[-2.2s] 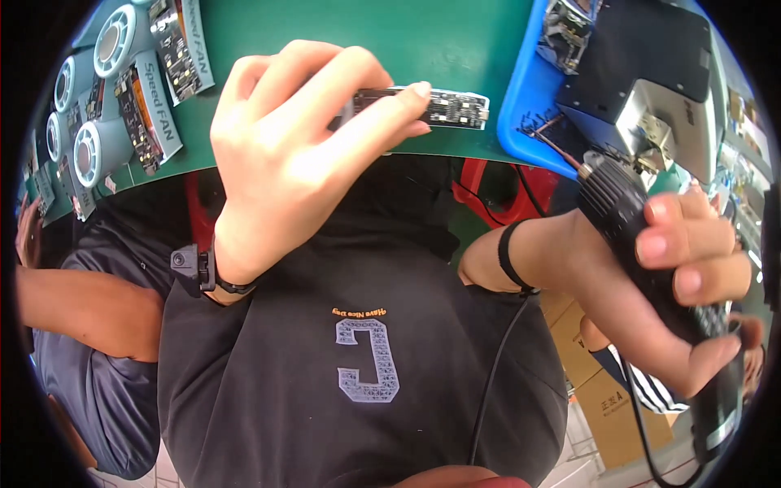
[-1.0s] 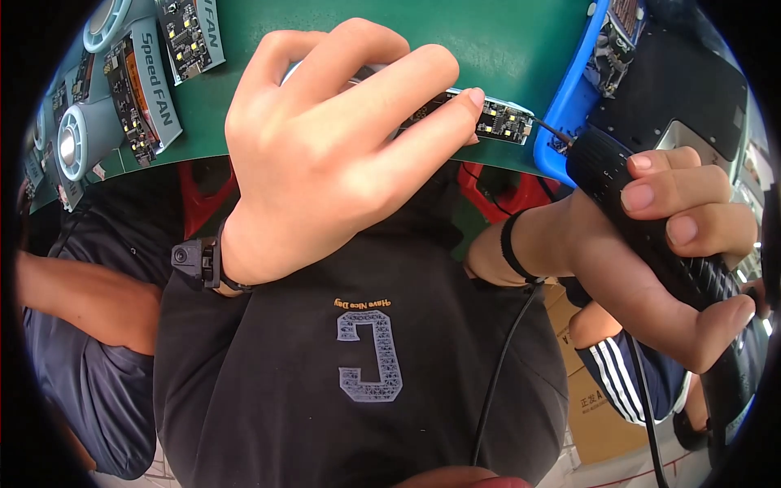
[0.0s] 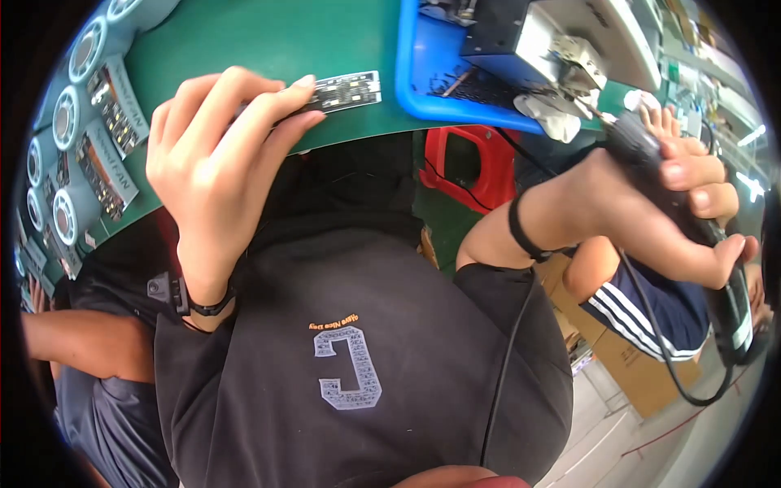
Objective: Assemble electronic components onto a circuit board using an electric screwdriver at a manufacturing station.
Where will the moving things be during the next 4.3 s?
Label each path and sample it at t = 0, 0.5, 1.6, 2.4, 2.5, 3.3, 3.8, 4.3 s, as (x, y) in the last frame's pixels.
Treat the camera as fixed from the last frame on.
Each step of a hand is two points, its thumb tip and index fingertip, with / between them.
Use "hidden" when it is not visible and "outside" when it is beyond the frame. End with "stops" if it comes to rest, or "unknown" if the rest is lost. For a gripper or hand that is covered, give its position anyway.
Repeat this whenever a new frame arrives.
black electric screwdriver: (686, 213) (691, 150) (534, 154) (513, 208) (560, 229) (664, 187) (287, 154) (328, 128)
light blue handheld fan with exposed circuit board: (283, 104) (284, 103) (274, 108) (269, 112) (268, 110) (284, 120) (298, 116) (298, 116)
left hand: (302, 115)/(304, 89) (306, 111)/(304, 91) (306, 119)/(306, 85) (302, 120)/(302, 92) (297, 121)/(297, 94) (283, 121)/(283, 80) (309, 127)/(272, 75) (309, 125)/(274, 78)
right hand: (733, 219)/(697, 183) (729, 203)/(706, 173) (647, 142)/(584, 65) (569, 200)/(587, 119) (626, 250)/(655, 186) (702, 164)/(681, 145) (271, 96)/outside (394, 77)/(294, 22)

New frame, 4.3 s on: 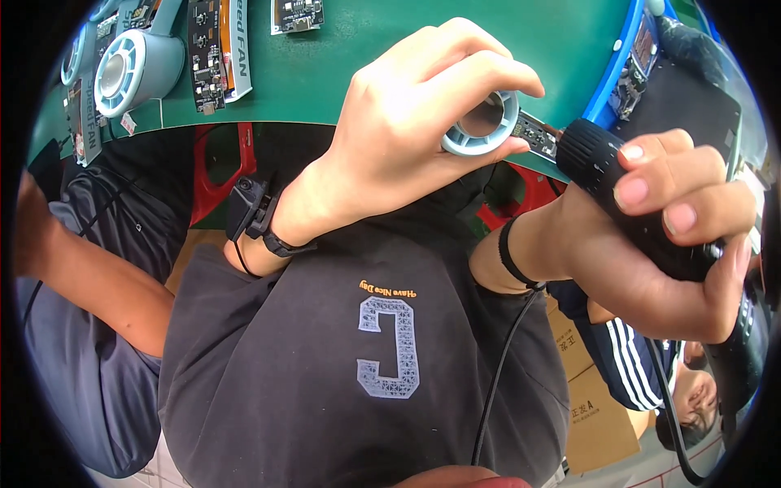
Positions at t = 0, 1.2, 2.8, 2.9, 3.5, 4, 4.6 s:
black electric screwdriver: (677, 246) (678, 233) (686, 299) (684, 310) (676, 312) (681, 276) (684, 224)
light blue handheld fan with exposed circuit board: (512, 126) (514, 123) (518, 128) (518, 129) (533, 152) (518, 130) (523, 129)
left hand: (502, 134)/(525, 83) (510, 92)/(535, 94) (500, 147)/(514, 79) (496, 149)/(509, 81) (535, 183)/(565, 119) (514, 79)/(568, 53) (519, 131)/(558, 70)
right hand: (725, 281)/(722, 227) (735, 292)/(699, 238) (750, 194)/(696, 157) (748, 208)/(695, 170) (730, 219)/(701, 197) (703, 158)/(693, 154) (659, 112)/(671, 111)

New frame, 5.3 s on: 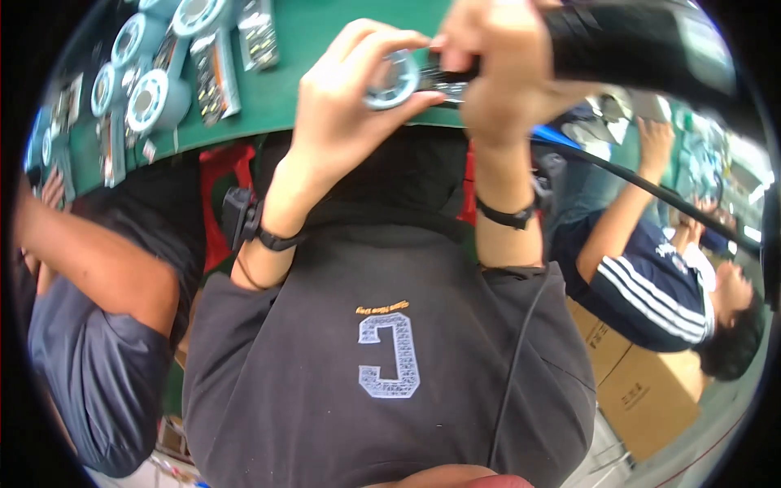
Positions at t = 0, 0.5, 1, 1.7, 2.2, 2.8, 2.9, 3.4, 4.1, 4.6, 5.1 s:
black electric screwdriver: (586, 49) (691, 187) (691, 134) (573, 103) (578, 98) (577, 96) (565, 92) (554, 94) (516, 61) (592, 198) (587, 189)
light blue handheld fan with exposed circuit board: (421, 81) (444, 83) (455, 70) (411, 65) (409, 64) (402, 66) (400, 66) (394, 68) (381, 81) (363, 8) outside
left hand: (434, 101)/(424, 48) (408, 99)/(404, 52) (419, 88)/(416, 39) (425, 65)/(436, 44) (425, 61)/(439, 39) unknown
right hand: outside (711, 173)/(698, 165) (692, 129)/(692, 121) (632, 87)/(589, 89) (613, 71)/(580, 87) (602, 63)/(571, 85) (599, 68)/(569, 89) (580, 70)/(551, 91) (473, 27)/(479, 7) (559, 140)/(600, 130) (570, 154)/(593, 145)

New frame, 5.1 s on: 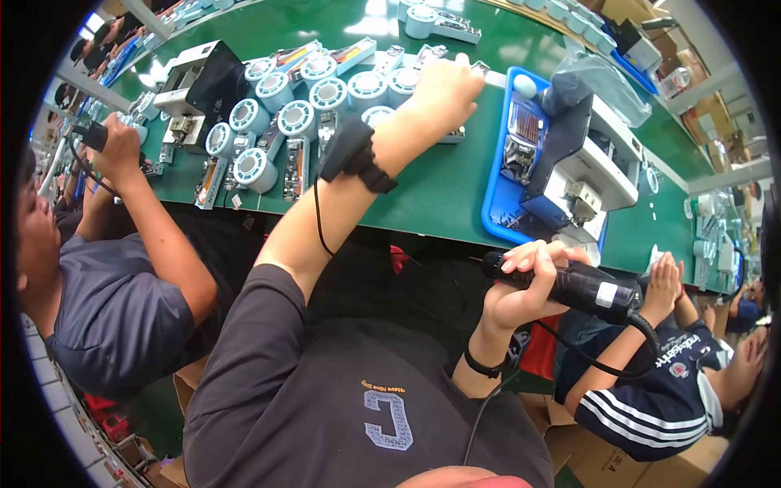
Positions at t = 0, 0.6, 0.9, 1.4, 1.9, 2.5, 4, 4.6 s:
black electric screwdriver: (567, 283) (669, 229) (654, 218) (641, 215) (529, 206) (651, 236) (513, 195) (503, 186)
light blue handheld fan with exposed circuit board: (461, 76) (440, 179) (406, 196) (398, 198) (401, 199) (396, 193) (394, 196) (389, 192)
left hand: (473, 101)/(466, 81) (428, 190)/(447, 173) (402, 212)/(415, 198) (415, 206)/(421, 191) (415, 211)/(422, 192) (404, 209)/(413, 191) (411, 208)/(422, 188) (408, 204)/(414, 190)
right hand: (550, 254)/(572, 243) (657, 193)/(676, 188) (640, 183)/(657, 173) (645, 187)/(643, 185) (557, 182)/(536, 199) (670, 211)/(650, 223) (537, 172)/(522, 191) (516, 160)/(511, 184)

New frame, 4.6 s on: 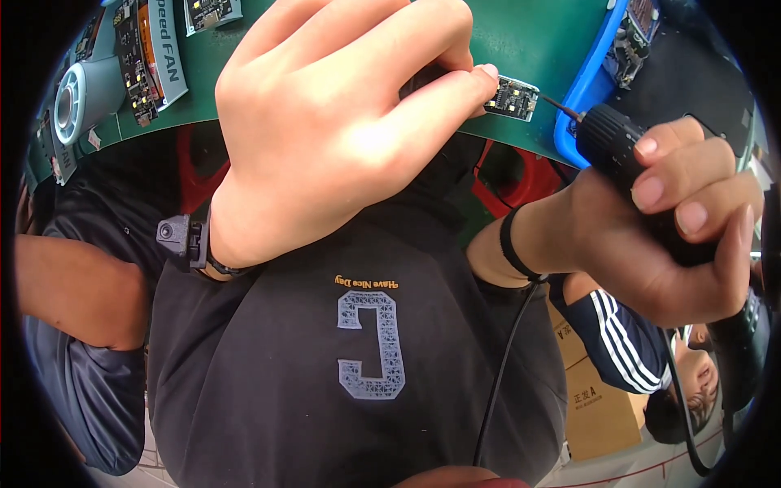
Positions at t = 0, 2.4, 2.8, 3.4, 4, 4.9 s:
black electric screwdriver: (686, 232) (658, 265) (656, 268) (681, 281) (719, 290) (692, 289)
light blue handheld fan with exposed circuit board: (430, 81) hidden hidden (418, 80) (487, 100) (470, 102)
right hand: (737, 260)/(695, 239) (707, 325)/(672, 290) (697, 315)/(674, 284) (697, 252)/(741, 230) (735, 294)/(721, 285) (715, 419)/(680, 385)

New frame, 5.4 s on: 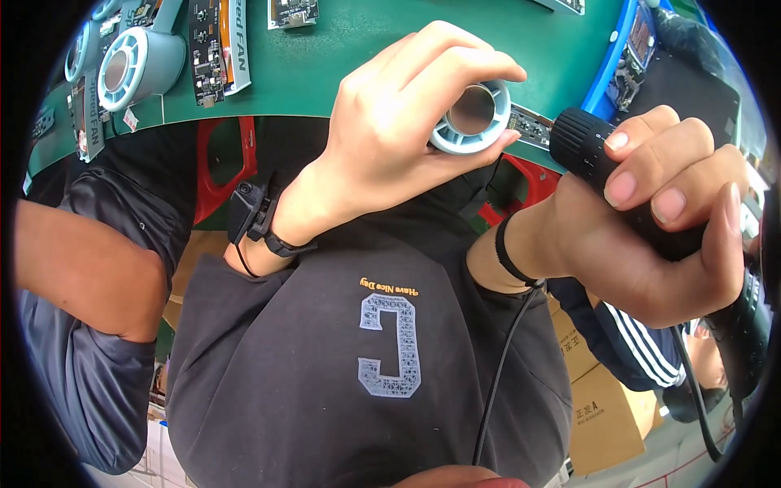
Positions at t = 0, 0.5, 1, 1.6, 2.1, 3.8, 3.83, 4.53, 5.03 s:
black electric screwdriver: (677, 229) (670, 238) (675, 251) (670, 241) (672, 221) (674, 318) (673, 316) (663, 255) (705, 277)
left hand: (493, 127)/(511, 71) (492, 124)/(509, 71) (494, 125)/(510, 76) (503, 125)/(515, 86) (511, 99)/(531, 93) (484, 111)/(501, 60) (488, 113)/(503, 61) (500, 80)/(524, 77) (520, 114)/(555, 84)
right hand: (737, 268)/(681, 249) (734, 286)/(682, 265) (733, 263)/(683, 245) (723, 234)/(680, 212) (718, 228)/(685, 195) (721, 298)/(713, 289) (723, 297)/(715, 287) (700, 255)/(684, 233) (692, 195)/(758, 213)

